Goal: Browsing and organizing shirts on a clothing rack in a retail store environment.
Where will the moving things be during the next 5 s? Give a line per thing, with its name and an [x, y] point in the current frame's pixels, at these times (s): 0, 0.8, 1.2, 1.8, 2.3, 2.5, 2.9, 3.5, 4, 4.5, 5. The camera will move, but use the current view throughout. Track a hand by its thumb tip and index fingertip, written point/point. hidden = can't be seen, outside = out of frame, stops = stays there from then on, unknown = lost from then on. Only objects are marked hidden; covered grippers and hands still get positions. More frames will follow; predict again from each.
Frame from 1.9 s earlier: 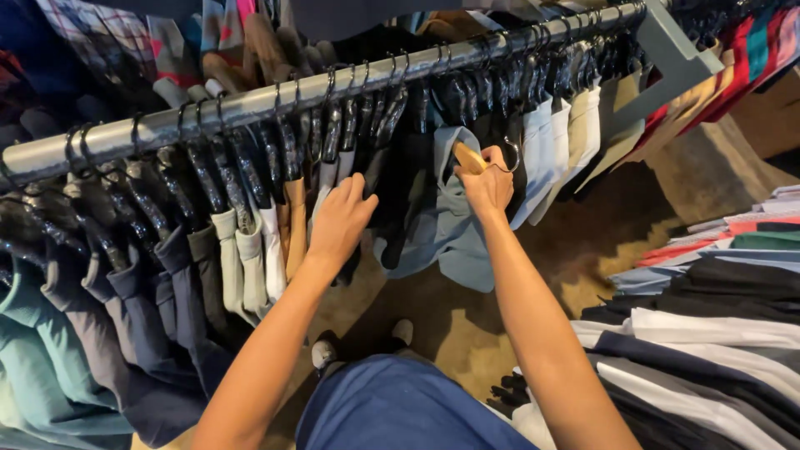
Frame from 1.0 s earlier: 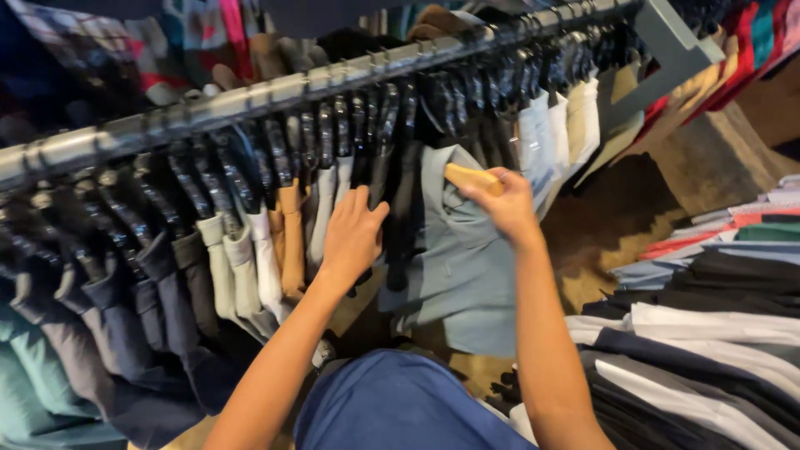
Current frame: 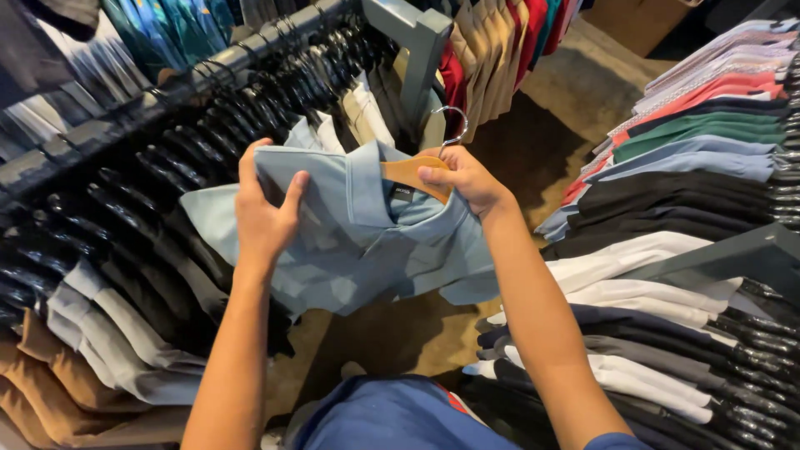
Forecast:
grey-blue polo shirt on wooden hanger: [362, 231] [393, 234] [404, 244] [424, 237] [445, 239] [478, 257] [559, 293] [614, 281] [608, 200] [506, 158] [447, 124]
left hand: [308, 174]/[267, 140] [336, 188]/[336, 197] [343, 210]/[341, 212] [355, 199]/[351, 196] [406, 181]/[387, 167] [467, 201]/[445, 184] [551, 220]/[538, 213] [615, 211]/[598, 207] [617, 128]/[603, 128] [455, 85]/[454, 87] [378, 73]/[376, 77]
right hand: [415, 173]/[410, 167] [442, 193]/[448, 195] [434, 205]/[442, 208] [452, 198]/[461, 208] [478, 219]/[474, 224] [517, 247]/[511, 250] [601, 277]/[599, 281] [656, 265]/[651, 272] [649, 187]/[646, 197] [514, 140]/[519, 145] [458, 92]/[466, 100]

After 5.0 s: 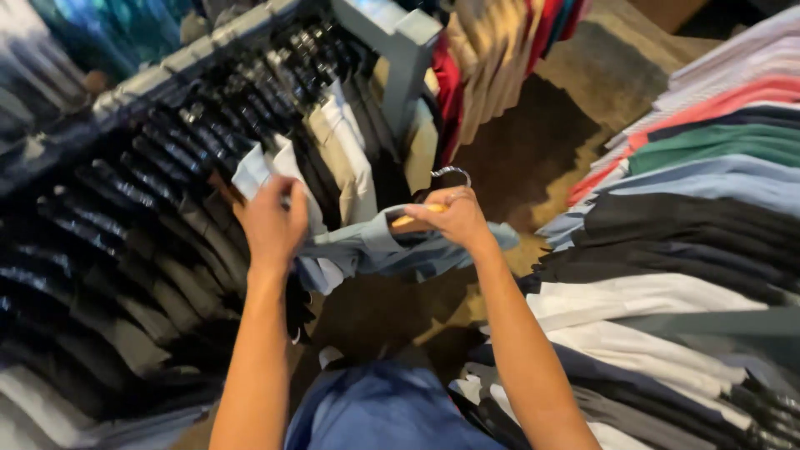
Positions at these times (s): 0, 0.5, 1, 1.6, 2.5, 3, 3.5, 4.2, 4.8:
grey-blue polo shirt on wooden hanger: [394, 250] [310, 287] [294, 273] [286, 286] [325, 260] [307, 282] [312, 265] [352, 250] [287, 288]
left hand: [300, 186]/[299, 188] [242, 254]/[228, 242] [193, 268]/[190, 256] [236, 226]/[215, 212] [209, 231]/[199, 220] [205, 226]/[197, 191] [196, 227]/[199, 229] [188, 227]/[197, 224] [212, 231]/[211, 227]
right hand: [410, 212]/[424, 215] [260, 272]/[248, 240] [247, 277]/[254, 241] [255, 242]/[247, 200] [288, 218]/[279, 182] [271, 255]/[233, 201] [300, 220]/[277, 188] [314, 222]/[323, 213] [241, 274]/[221, 226]

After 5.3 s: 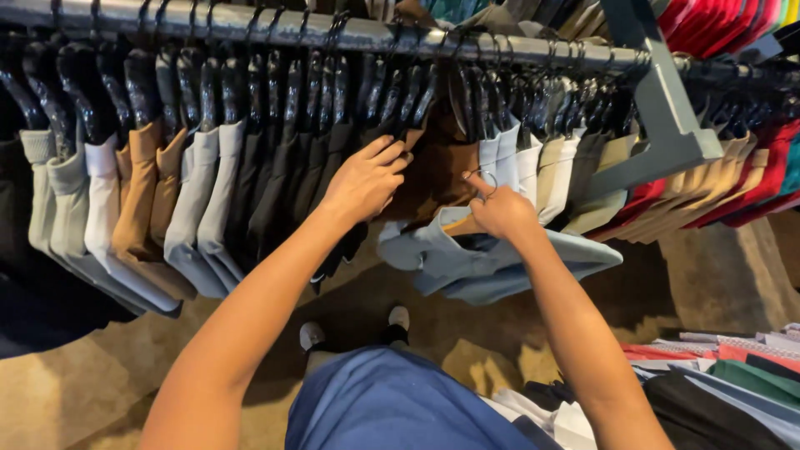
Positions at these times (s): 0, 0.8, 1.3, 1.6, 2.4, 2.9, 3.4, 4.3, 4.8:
grey-blue polo shirt on wooden hanger: [481, 260] [466, 259] [483, 269] [494, 258] [473, 246] [463, 262] [448, 283] [474, 278] [474, 291]
left hand: [393, 193]/[397, 176] [395, 194]/[404, 176] [428, 215]/[422, 210] [438, 196]/[419, 188] [380, 195]/[389, 187] [405, 203]/[425, 179] [388, 193]/[414, 154] [345, 209]/[360, 182] [360, 202]/[401, 161]
right hand: [476, 202]/[473, 185] [481, 211]/[469, 184] [481, 212]/[467, 182] [486, 217]/[465, 184] [476, 198]/[469, 197] [464, 212]/[457, 166] [444, 216]/[447, 216] [462, 199]/[466, 194] [412, 226]/[414, 217]

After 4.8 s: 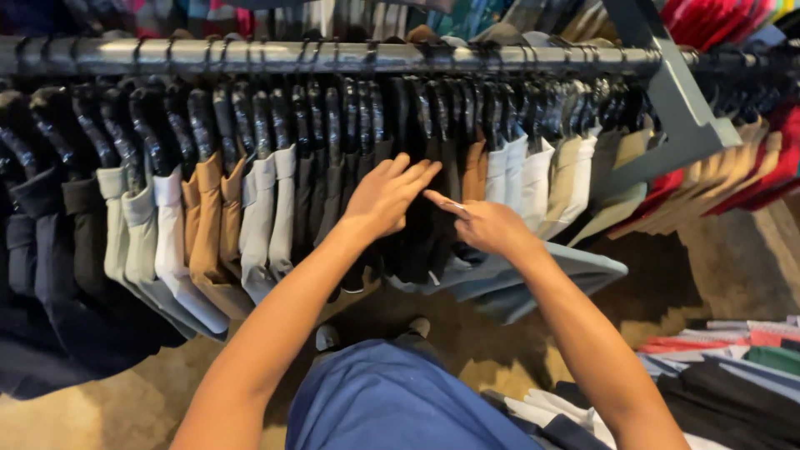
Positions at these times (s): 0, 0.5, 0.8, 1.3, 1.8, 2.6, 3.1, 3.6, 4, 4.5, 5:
grey-blue polo shirt on wooden hanger: [519, 281] [514, 286] [518, 289] [508, 288] [487, 289] [487, 297] [506, 283] [550, 255] [539, 247] [504, 265] [497, 278]
left hand: [398, 202]/[439, 160] [392, 197]/[400, 176] [397, 196]/[432, 163] [416, 183]/[436, 163] [402, 199]/[409, 162] [417, 192]/[415, 183] [487, 208]/[512, 184] [435, 197]/[432, 188] [472, 198]/[477, 191] [491, 213]/[488, 199] [475, 196]/[486, 174]
right hand: [453, 222]/[454, 214] [497, 205]/[472, 175] [476, 220]/[442, 180] [466, 218]/[443, 196] [464, 212]/[434, 178] [479, 224]/[458, 182] [505, 225]/[501, 213] [560, 211]/[531, 189] [554, 210]/[530, 186] [533, 228]/[523, 209] [498, 234]/[481, 213]

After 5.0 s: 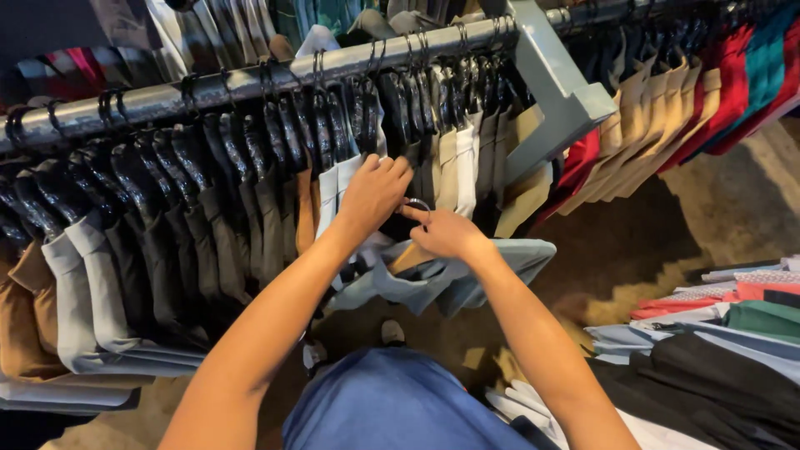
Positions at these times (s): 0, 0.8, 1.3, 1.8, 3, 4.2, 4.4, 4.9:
grey-blue polo shirt on wooden hanger: [431, 278] [445, 256] [429, 268] [427, 287] [402, 246] [375, 219] stops
left hand: [397, 195]/[400, 171] [380, 167]/[406, 135] [382, 198]/[383, 195] [368, 219]/[362, 225] [376, 246]/[388, 224] [452, 197]/[457, 186] [447, 200]/[446, 195] [445, 202]/[450, 197]
right hand: [422, 232]/[406, 212] [445, 218]/[432, 199] [434, 233]/[446, 215] [462, 232]/[470, 226] [397, 138]/[403, 125] [494, 193]/[507, 184] [493, 197]/[505, 190] [511, 206]/[510, 200]

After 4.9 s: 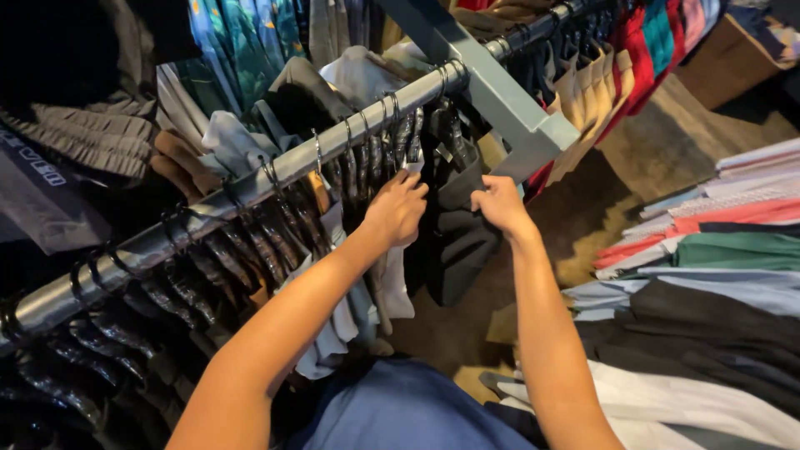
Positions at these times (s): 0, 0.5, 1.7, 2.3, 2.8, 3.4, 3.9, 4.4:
yellow polo shirt on black hanger: hidden hidden hidden hidden [513, 167] [481, 178] [486, 187] [498, 191]
left hand: [412, 218]/[415, 210] [417, 216]/[419, 212] [409, 220]/[408, 209] [399, 201]/[391, 163] [412, 212]/[415, 174] [505, 225]/[482, 218] [498, 216]/[494, 206] [468, 209]/[448, 193]
right hand: [473, 202]/[470, 197] [481, 203]/[475, 196] [425, 202]/[439, 183] [427, 195]/[438, 172] [514, 179]/[506, 187] [482, 166]/[482, 161] [484, 152]/[483, 148] [522, 153]/[517, 145]

